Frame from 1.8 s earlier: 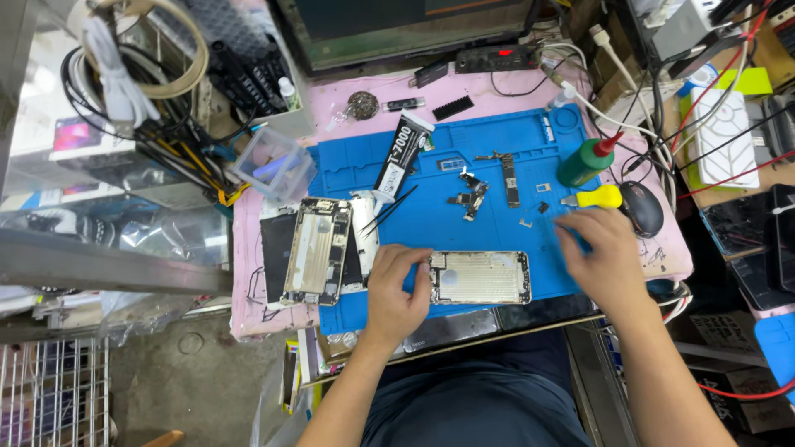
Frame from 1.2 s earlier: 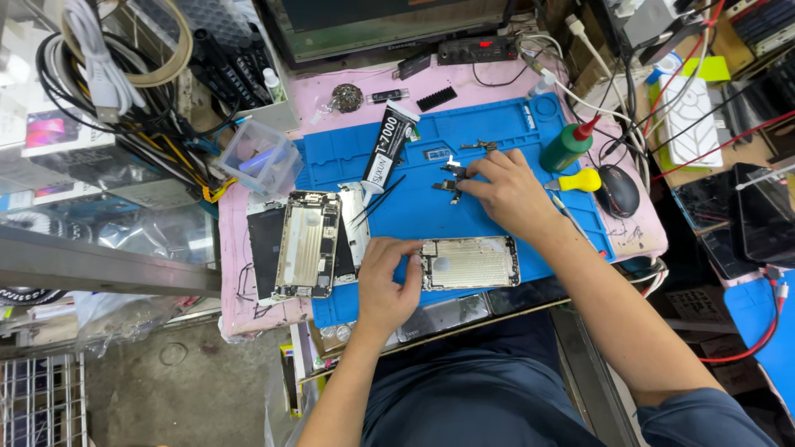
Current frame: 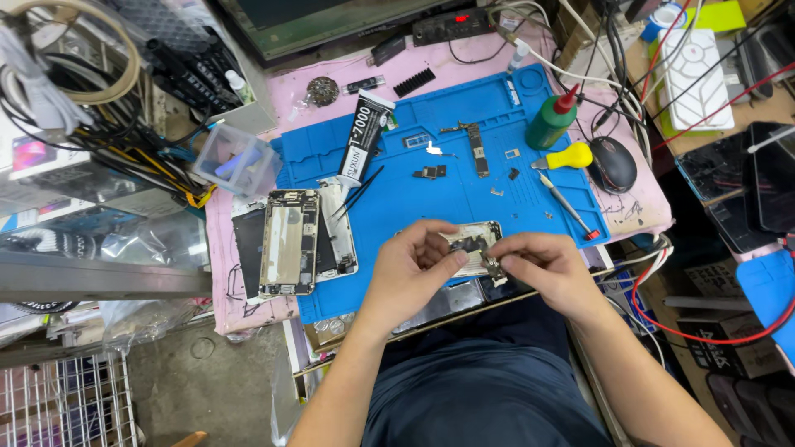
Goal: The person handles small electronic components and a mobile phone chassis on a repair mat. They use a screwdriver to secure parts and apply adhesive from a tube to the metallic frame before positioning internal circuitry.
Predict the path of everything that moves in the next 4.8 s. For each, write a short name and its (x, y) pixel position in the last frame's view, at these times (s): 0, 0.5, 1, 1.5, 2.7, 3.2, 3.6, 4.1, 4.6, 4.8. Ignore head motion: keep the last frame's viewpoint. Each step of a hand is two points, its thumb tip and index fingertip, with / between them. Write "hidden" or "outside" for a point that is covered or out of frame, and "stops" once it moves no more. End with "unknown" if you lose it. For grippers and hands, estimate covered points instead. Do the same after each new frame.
empty silver phone chassis: (470, 238) (470, 238) (470, 238) (470, 238) (464, 255) (465, 286) (467, 312) (473, 312) (487, 310) (484, 312)
black flex cable assembly: (482, 255) (503, 261) (497, 241) (499, 248) (473, 231) (470, 245) (465, 264) (465, 263) (473, 265) (473, 268)
left hand: (460, 261)/(455, 239) (497, 264)/(499, 252) (491, 234)/(494, 227) (496, 238)/(493, 232) (470, 291)/(438, 236) (472, 289)/(425, 241) (463, 266)/(461, 247) (460, 264)/(461, 252) (464, 269)/(465, 257) (465, 271)/(467, 261)
right hand: (506, 263)/(496, 252) (513, 284)/(513, 270) (513, 290)/(517, 271) (516, 286)/(517, 269) (505, 277)/(513, 250) (483, 256)/(473, 239) (476, 271)/(464, 255) (490, 268)/(475, 251) (497, 265)/(500, 254) (499, 268)/(507, 255)

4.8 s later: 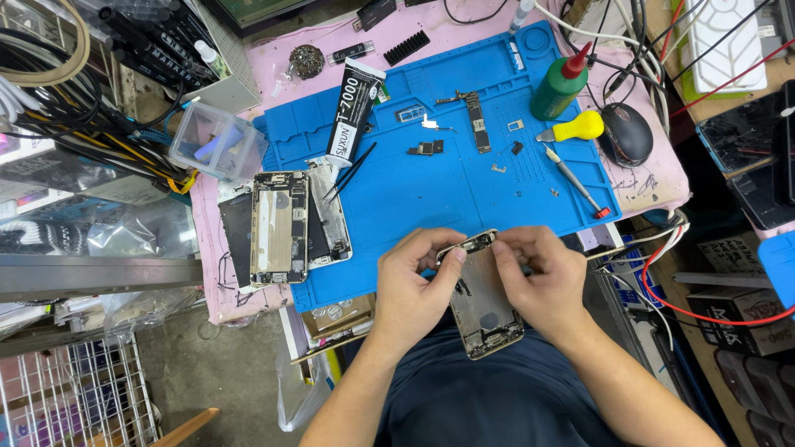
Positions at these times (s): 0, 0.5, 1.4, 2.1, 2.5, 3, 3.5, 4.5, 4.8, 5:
empty silver phone chassis: (479, 296) (482, 301) (489, 309) (485, 304) (485, 310) (484, 303) (483, 302) (482, 308) stops
black flex cable assembly: (468, 246) (472, 250) (479, 245) (472, 254) (473, 259) (475, 263) stops
left hand: (460, 251)/(462, 239) (463, 254)/(465, 243) (465, 260)/(469, 245) (466, 263)/(455, 242) (468, 268)/(471, 248) (469, 273)/(473, 251) (469, 274)/(473, 250) (469, 274)/(470, 252) (469, 277)/(471, 258) (465, 279)/(466, 258)
right hand: (497, 244)/(506, 230) (496, 250)/(491, 234) (491, 253)/(496, 236) (497, 257)/(497, 245) (496, 258)/(495, 247) (499, 262)/(502, 238) (497, 254)/(498, 249) (491, 268)/(501, 251) (495, 269)/(496, 259) (491, 267)/(495, 261)

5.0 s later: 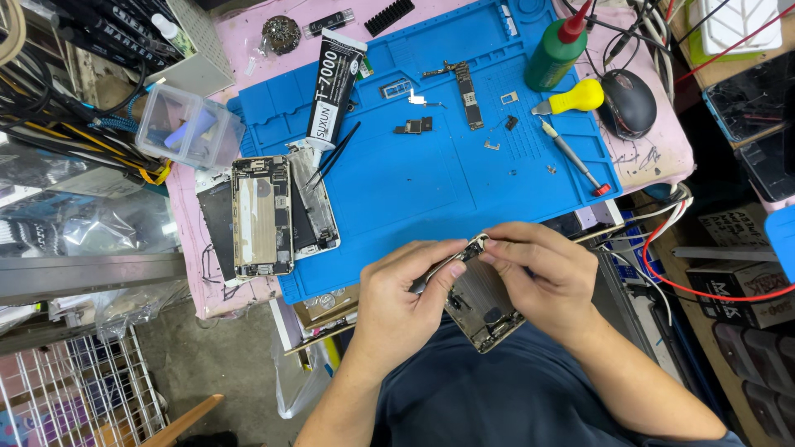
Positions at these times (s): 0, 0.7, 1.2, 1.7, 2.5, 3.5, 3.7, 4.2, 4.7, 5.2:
empty silver phone chassis: (476, 297) (476, 296) (476, 300) (493, 294) (464, 321) (465, 313) (464, 311) (466, 311) (463, 312) (463, 323)
left hand: (458, 264)/(460, 242) (462, 270)/(466, 249) (460, 263)/(467, 244) (490, 297)/(482, 284) (447, 269)/(451, 243) (459, 259)/(459, 241) (457, 260)/(460, 246) (460, 263)/(462, 247) (447, 264)/(452, 247) (449, 261)/(449, 253)
right hand: (487, 250)/(490, 243) (487, 248)/(495, 245) (487, 255)/(483, 236) (501, 287)/(512, 275) (481, 265)/(474, 244) (482, 263)/(476, 245) (479, 264)/(475, 245) (478, 262)/(478, 248) (481, 256)/(480, 252) (479, 270)/(471, 250)

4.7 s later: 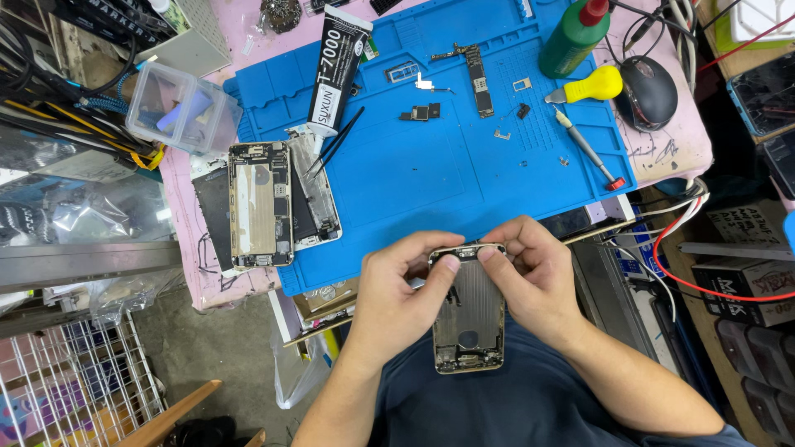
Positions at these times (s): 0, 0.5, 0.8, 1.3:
right hand: (487, 251)/(486, 248) (485, 266)/(477, 246) (488, 268)/(477, 248) (490, 260)/(485, 251)

